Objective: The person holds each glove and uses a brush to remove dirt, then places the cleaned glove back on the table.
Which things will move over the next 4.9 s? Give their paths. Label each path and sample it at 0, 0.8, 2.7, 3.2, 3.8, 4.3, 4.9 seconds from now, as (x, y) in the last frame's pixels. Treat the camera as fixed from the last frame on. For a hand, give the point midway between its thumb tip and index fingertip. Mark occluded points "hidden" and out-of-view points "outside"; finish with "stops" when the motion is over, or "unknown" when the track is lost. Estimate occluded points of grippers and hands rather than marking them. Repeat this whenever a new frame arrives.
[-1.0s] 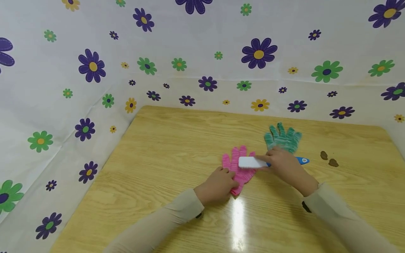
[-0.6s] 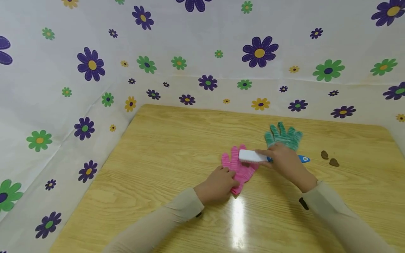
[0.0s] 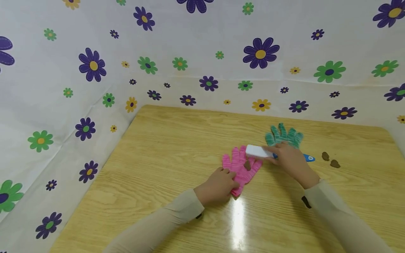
pink knit glove: (240, 170) (241, 171) (241, 173) (238, 176) (233, 170) (233, 167) (232, 153)
white and blue brush: (273, 155) (273, 158) (269, 159) (288, 148) (295, 154) (305, 163) (311, 161)
left hand: (224, 186) (224, 187) (223, 188) (222, 193) (221, 182) (227, 184) (207, 151)
right hand: (254, 154) (253, 155) (252, 153) (266, 144) (272, 150) (281, 157) (286, 155)

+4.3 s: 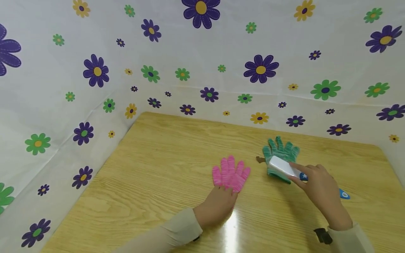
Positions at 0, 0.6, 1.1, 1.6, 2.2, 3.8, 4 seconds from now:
pink knit glove: (231, 177) (231, 162) (220, 177) (222, 178) (216, 178) (205, 185) (207, 186)
white and blue brush: (302, 176) (308, 173) (305, 174) (291, 178) (263, 182) (256, 164) (240, 177)
left hand: (224, 194) (206, 160) (193, 182) (202, 189) (199, 187) (212, 173) unknown
right hand: (279, 169) (284, 167) (281, 168) (267, 172) (243, 176) (234, 162) (224, 172)

